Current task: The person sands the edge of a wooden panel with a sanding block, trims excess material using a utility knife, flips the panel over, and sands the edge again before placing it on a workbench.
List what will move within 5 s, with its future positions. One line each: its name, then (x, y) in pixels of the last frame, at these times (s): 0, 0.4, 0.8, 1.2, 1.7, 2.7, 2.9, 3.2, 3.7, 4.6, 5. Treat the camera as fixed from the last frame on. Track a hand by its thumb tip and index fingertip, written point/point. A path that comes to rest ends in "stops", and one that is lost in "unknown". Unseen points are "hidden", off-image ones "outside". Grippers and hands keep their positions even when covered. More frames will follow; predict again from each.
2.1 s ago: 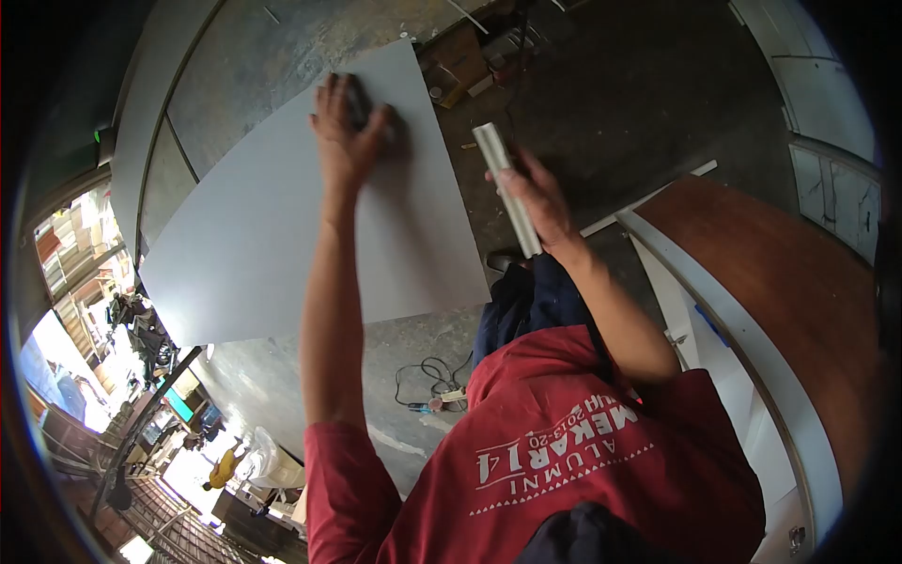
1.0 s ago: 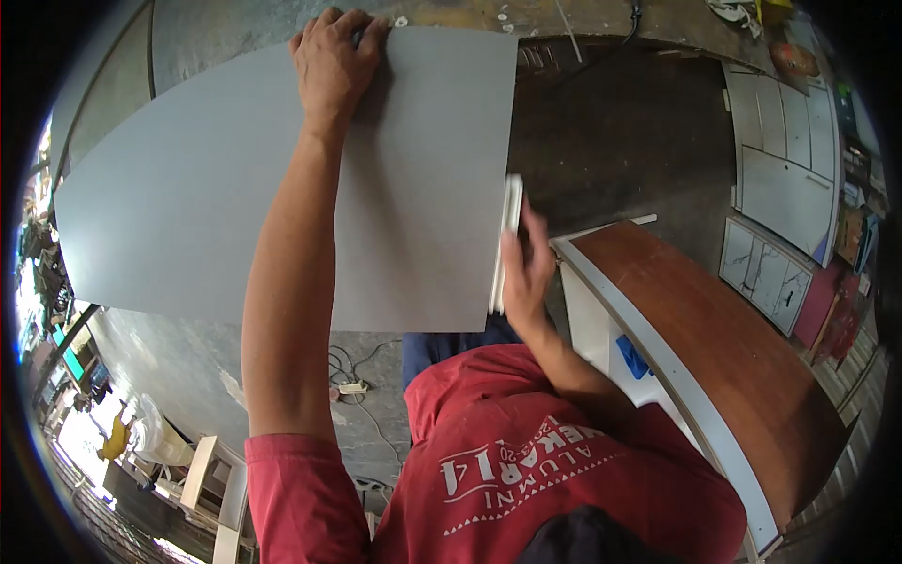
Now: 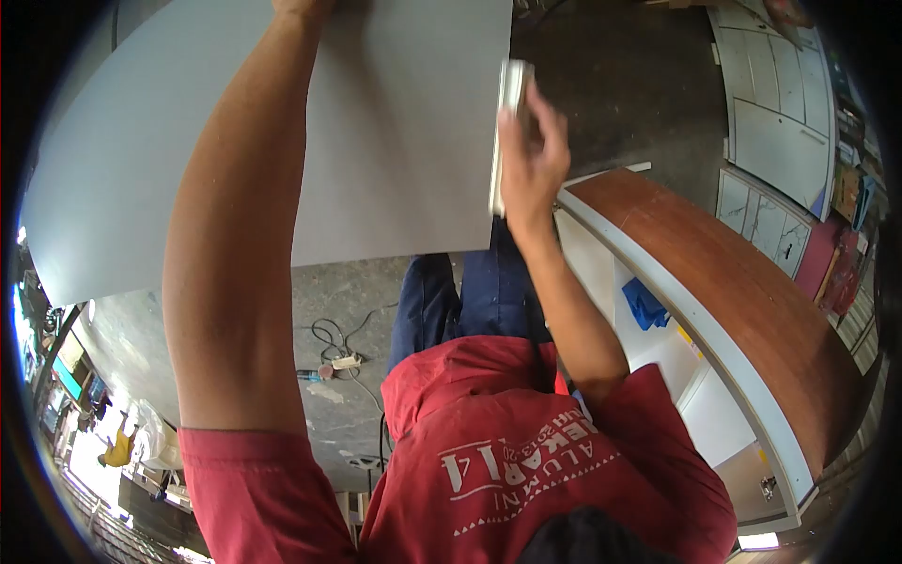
long grey laminated wooden panel: (233, 134) (213, 126) (206, 117) (205, 125) (194, 128) (161, 150) (159, 141) (135, 130) (133, 170) (112, 205) (126, 183)
white sanding block with reddish sandpaper: (509, 137) (522, 14) outside (522, 58) (490, 296) (608, 244) (643, 174) (657, 14) outside outside outside
left hand: outside outside outside outside outside (508, 92)/(485, 25) (511, 18)/outside outside (403, 252)/(363, 290) (369, 263)/(375, 233) (296, 259)/(310, 228)
right hand: (500, 147)/(522, 118) outside outside (527, 40)/(531, 27) (503, 258)/(495, 240) (646, 218)/(608, 205) (677, 140)/(632, 131) outside unknown

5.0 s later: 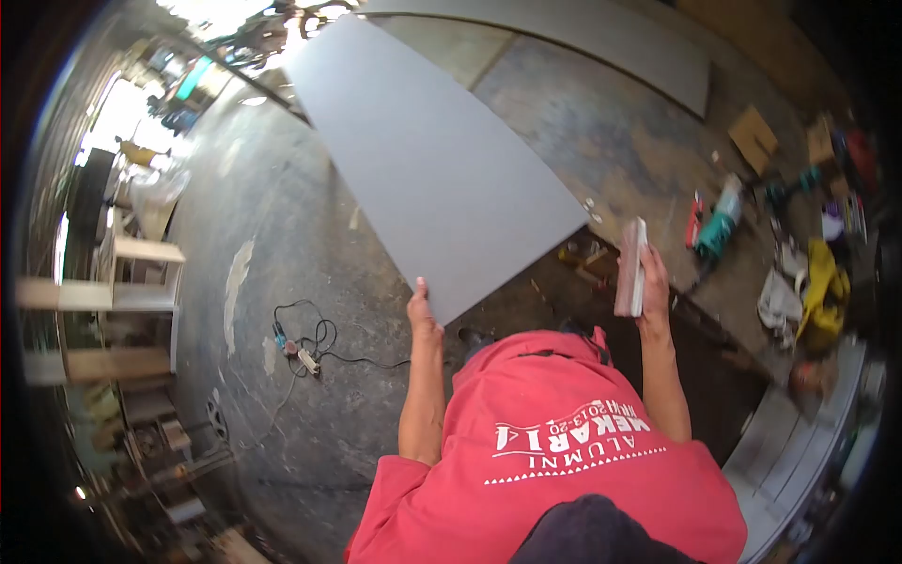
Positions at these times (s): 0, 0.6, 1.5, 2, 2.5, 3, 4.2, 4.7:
long grey laminated wooden panel: (416, 155) (407, 164) (381, 195) (390, 192) (418, 178) (420, 170) (421, 168) (415, 174)
white sanding block with reddish sandpaper: (631, 268) (529, 315) (417, 338) (460, 315) (505, 288) (471, 303) (547, 258) (476, 305)
left hand: (421, 278)/(436, 277) (404, 290)/(416, 290) (409, 313)/(413, 321) (412, 312)/(416, 322) (399, 331)/(399, 336) (518, 169)/(513, 164) (518, 170)/(512, 166) (518, 166)/(514, 159)
right hand: (645, 246)/(634, 239) (549, 306)/(548, 298) (436, 328)/(451, 323) (470, 307)/(478, 302) (516, 281)/(526, 280) (495, 290)/(515, 289) (563, 245)/(570, 245) (480, 302)/(494, 301)

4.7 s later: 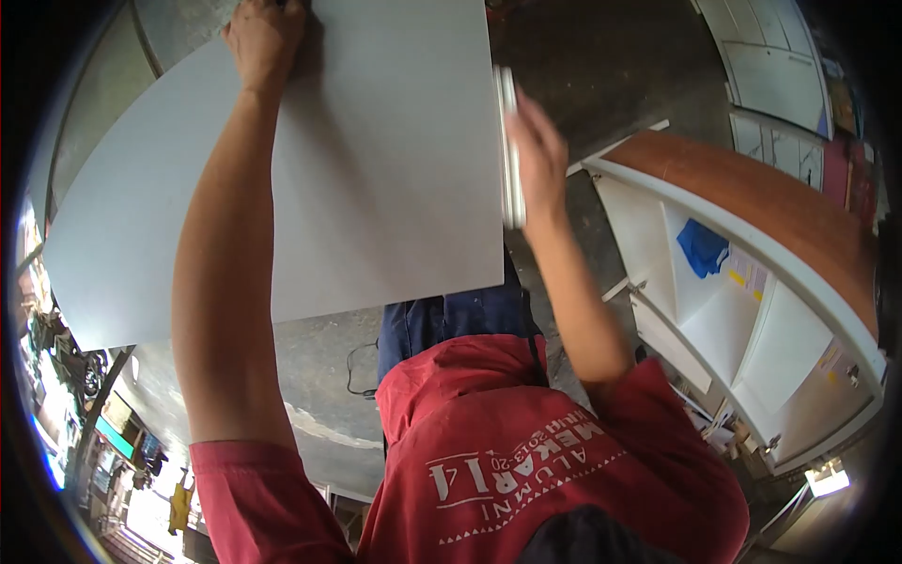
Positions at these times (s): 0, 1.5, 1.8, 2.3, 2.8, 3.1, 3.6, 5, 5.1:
long grey laminated wooden panel: (225, 176) (222, 164) (213, 166) (217, 173) (214, 165) (230, 183) (246, 181) (222, 175) (222, 175)
white sanding block with reddish sandpaper: (510, 147) (521, 279) (508, 121) (501, 89) (501, 41) (512, 236) (516, 210) (590, 276) (590, 276)
left hand: outside outside outside/(294, 0) outside outside outside outside (499, 285)/(513, 282) (496, 266)/(515, 259)
right hand: (514, 136)/(512, 116) (514, 244)/(520, 213) (510, 101)/(511, 79) (501, 38)/(506, 24) (503, 27)/(500, 22) (513, 205)/(517, 179) (518, 197)/(520, 172) (601, 259)/(605, 244) (600, 259)/(604, 243)

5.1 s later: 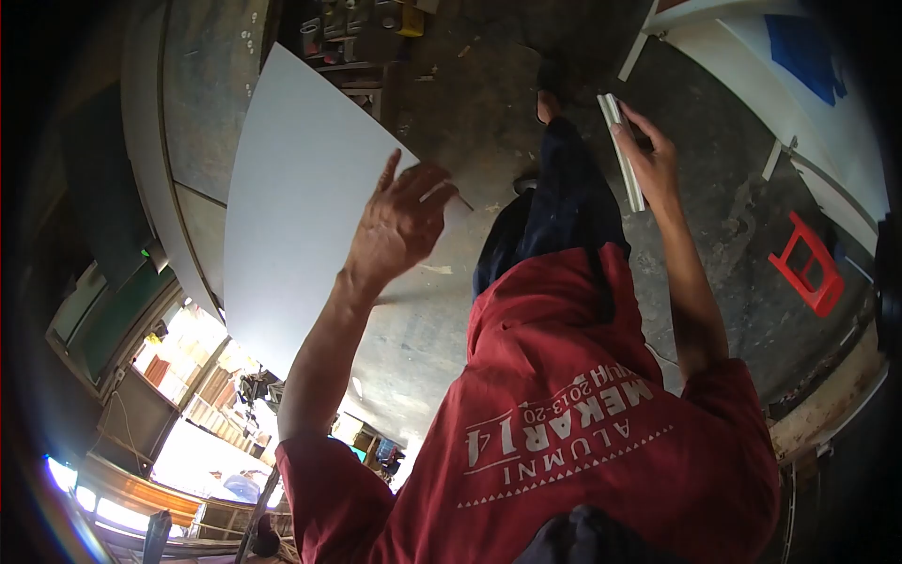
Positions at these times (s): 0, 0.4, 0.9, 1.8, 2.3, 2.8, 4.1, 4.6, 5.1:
long grey laminated wooden panel: (299, 233) (299, 233) (299, 233) (292, 254) (289, 271) (303, 247) (307, 257) (302, 263) (284, 269)
white sanding block with reddish sandpaper: (623, 152) (601, 131) (530, 65) (497, 178) (413, 191) (322, 9) outside outside outside
left hand: (436, 206)/(453, 190) (290, 80)/(312, 58) (356, 111)/(363, 68) (426, 256)/(443, 235) (436, 240)/(453, 224) (460, 212)/(465, 210) (286, 62)/(247, 85) (266, 48)/(258, 55) (258, 69)/(253, 68)
right hand: (616, 126)/(620, 104) (593, 106)/(595, 84) (509, 46)/(510, 23) (516, 195)/(475, 193) (450, 205)/(406, 214) (302, 13)/(286, 11) outside outside outside/(299, 5)

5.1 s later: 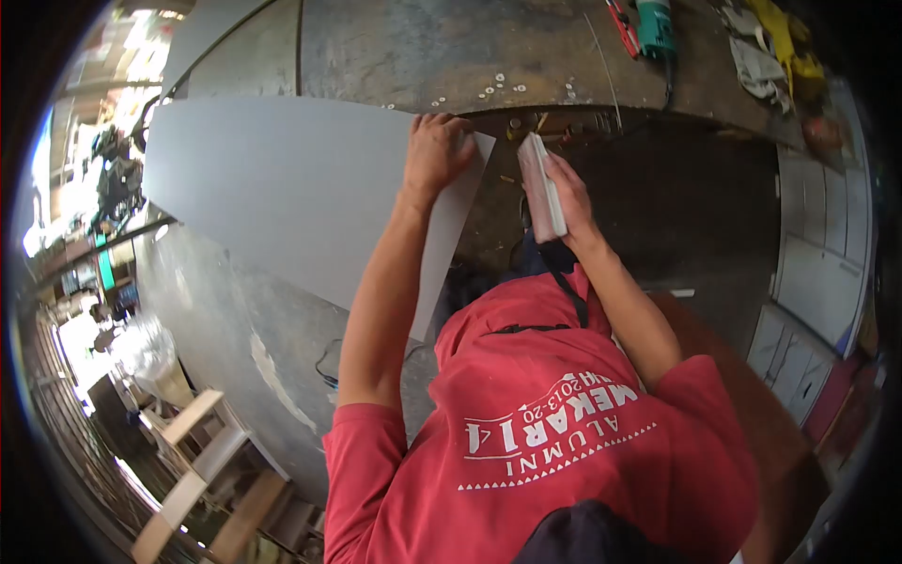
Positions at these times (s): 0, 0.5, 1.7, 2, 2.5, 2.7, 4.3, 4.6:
long grey laminated wooden panel: (275, 190) (300, 186) (308, 175) (311, 175) (313, 173) (313, 171) hidden hidden
white sanding block with reddish sandpaper: (541, 188) (481, 182) (486, 183) (487, 175) (487, 165) (483, 182) hidden hidden
right hand: (542, 164)/(535, 153) (503, 161)/(510, 147) (509, 150)/(501, 148) (508, 142)/(502, 137) stops

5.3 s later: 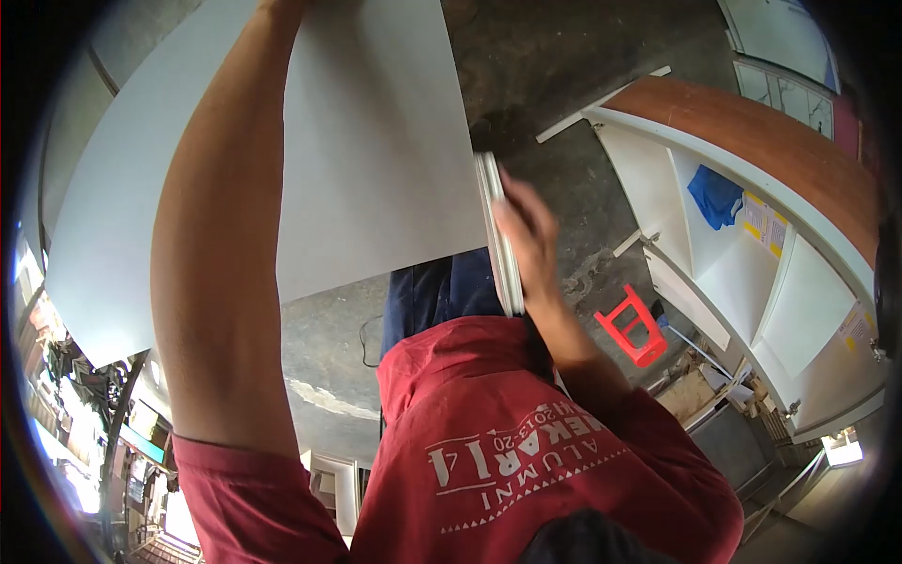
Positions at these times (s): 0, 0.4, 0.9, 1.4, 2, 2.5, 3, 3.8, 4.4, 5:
long grey laminated wooden panel: hidden (188, 157) (160, 131) (149, 179) (125, 260) (147, 243) (126, 307) (90, 389) hidden hidden
white sanding block with reddish sandpaper: hidden (478, 126) (451, 7) (528, 248) (614, 106) hidden hidden hidden hidden hidden

